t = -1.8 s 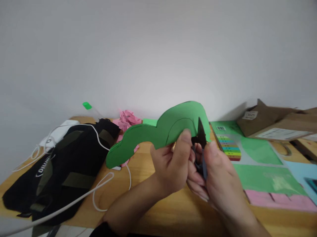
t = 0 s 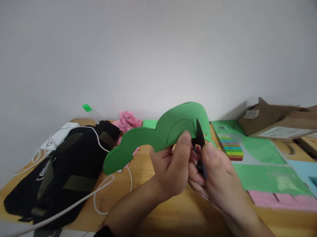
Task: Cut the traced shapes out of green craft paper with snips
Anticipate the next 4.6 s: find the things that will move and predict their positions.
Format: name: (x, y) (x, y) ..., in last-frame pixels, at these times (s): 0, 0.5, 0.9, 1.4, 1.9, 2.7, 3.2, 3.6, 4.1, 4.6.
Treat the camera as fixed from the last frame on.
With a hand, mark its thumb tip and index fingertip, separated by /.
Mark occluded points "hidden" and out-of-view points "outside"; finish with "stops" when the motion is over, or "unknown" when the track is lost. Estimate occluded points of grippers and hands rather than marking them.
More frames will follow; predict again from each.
black snips with blue-gray handles: (201, 153) (201, 154) (200, 153) (200, 153) (200, 152) (200, 151) (205, 148) stops
left hand: (186, 130)/(194, 155) (188, 130)/(191, 157) (187, 131)/(188, 156) (187, 130)/(184, 156) (186, 128)/(186, 157) (185, 128)/(184, 155) (198, 129)/(194, 156) (194, 130)/(193, 157) (195, 131)/(192, 156) (201, 130)/(194, 158)
right hand: (202, 139)/(199, 174) (202, 140)/(200, 176) (201, 139)/(199, 174) (201, 139)/(199, 170) (198, 139)/(199, 172) (197, 138)/(198, 168) (206, 134)/(202, 170) (206, 135)/(203, 171) (209, 136)/(205, 174) (206, 134)/(203, 170)

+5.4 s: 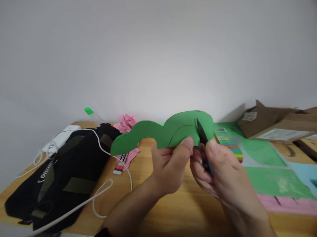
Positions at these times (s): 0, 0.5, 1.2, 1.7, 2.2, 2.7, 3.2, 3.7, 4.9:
folded green paper cutout: (167, 132) (166, 132) (156, 115) (154, 113) (164, 118) (171, 122) stops
black snips with blue-gray handles: (206, 151) (206, 151) (210, 154) (220, 155) (211, 158) (210, 149) stops
left hand: (193, 136)/(193, 152) (194, 135)/(194, 156) (179, 120)/(175, 144) (175, 118)/(169, 141) (184, 126)/(180, 148) (197, 131)/(187, 152) (194, 131)/(188, 151) (197, 133)/(188, 153) (194, 133)/(186, 154)
right hand: (206, 137)/(204, 169) (207, 136)/(203, 167) (206, 134)/(197, 164) (214, 137)/(207, 165) (204, 137)/(202, 172) (209, 130)/(198, 161) (206, 129)/(200, 161) (208, 130)/(205, 165) (209, 133)/(206, 169)

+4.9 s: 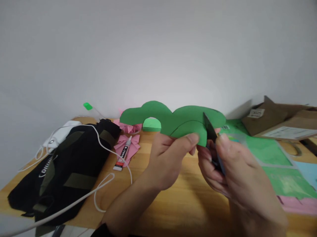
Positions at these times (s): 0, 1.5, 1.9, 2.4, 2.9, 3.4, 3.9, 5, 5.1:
folded green paper cutout: (173, 119) (174, 118) (173, 119) (174, 119) (175, 120) (176, 120) (175, 117) (202, 118) (203, 117)
black snips with blue-gray handles: (214, 146) (213, 148) (213, 150) (213, 150) (213, 151) (213, 152) (249, 138) (262, 138) (263, 138)
left hand: (199, 131)/(190, 153) (190, 135)/(183, 154) (193, 138)/(179, 157) (187, 140)/(177, 158) (191, 142)/(174, 160) (191, 144)/(175, 159) (189, 137)/(170, 151) (205, 138)/(203, 162) (204, 135)/(198, 161)
right hand: (215, 131)/(211, 170) (210, 137)/(222, 178) (211, 139)/(223, 179) (210, 141)/(225, 180) (208, 143)/(231, 184) (209, 145)/(230, 181) (231, 133)/(220, 139) (218, 133)/(226, 143) (217, 131)/(226, 141)

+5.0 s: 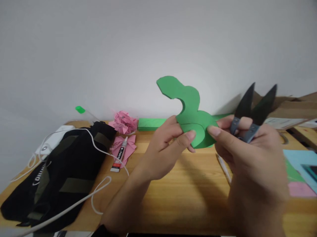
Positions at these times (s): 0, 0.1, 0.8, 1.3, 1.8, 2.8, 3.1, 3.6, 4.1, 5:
folded green paper cutout: (192, 114) (193, 113) (180, 107) (173, 104) (170, 102) (181, 106) stops
black snips with blue-gray handles: (245, 128) (246, 128) (230, 131) (242, 127) (209, 147) (208, 136) stops
left hand: (196, 132)/(194, 155) (194, 130)/(190, 154) (183, 120)/(179, 137) (182, 116)/(175, 136) (177, 117)/(175, 136) (186, 124)/(185, 148) (187, 124)/(186, 148) (186, 123)/(183, 149) (186, 123)/(181, 148) (186, 126)/(182, 147)
right hand: (207, 127)/(215, 135) (206, 125)/(214, 134) (196, 132)/(208, 139) (229, 121)/(217, 132) (207, 135)/(206, 164) (206, 124)/(205, 151) (208, 125)/(210, 154) (206, 125)/(212, 155) (205, 126)/(211, 156) (204, 128)/(214, 160)

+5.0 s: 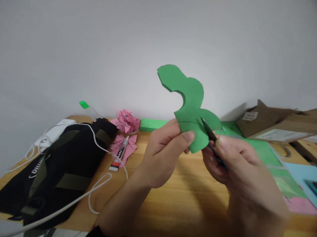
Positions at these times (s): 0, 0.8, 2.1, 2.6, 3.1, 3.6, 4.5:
folded green paper cutout: (192, 111) (194, 111) (195, 111) (195, 112) (190, 113) (192, 119) (194, 119)
black snips with blue-gray handles: (215, 144) (215, 145) (212, 146) (212, 146) (204, 143) (204, 148) (207, 148)
left hand: (194, 131)/(189, 152) (195, 133)/(193, 151) (194, 134)/(188, 155) (193, 134)/(188, 154) (188, 133)/(183, 148) (189, 140)/(170, 158) (192, 141)/(173, 160)
right hand: (213, 135)/(220, 169) (213, 137)/(226, 173) (214, 140)/(225, 172) (214, 140)/(225, 170) (206, 137)/(215, 164) (207, 142)/(219, 171) (208, 140)/(215, 168)

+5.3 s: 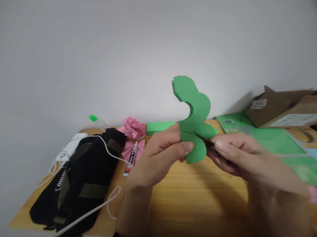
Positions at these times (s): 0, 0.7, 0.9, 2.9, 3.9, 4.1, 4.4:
folded green paper cutout: (197, 120) (186, 116) (195, 120) (197, 108) (206, 112) stops
black snips with blue-gray handles: (214, 147) (280, 156) (248, 128) hidden (217, 139) stops
left hand: (197, 142)/(182, 164) (184, 140)/(167, 158) (194, 142)/(177, 161) (192, 123)/(199, 148) (201, 127)/(203, 148) stops
right hand: (212, 140)/(234, 167) (265, 132)/(240, 162) (221, 132)/(220, 134) unknown

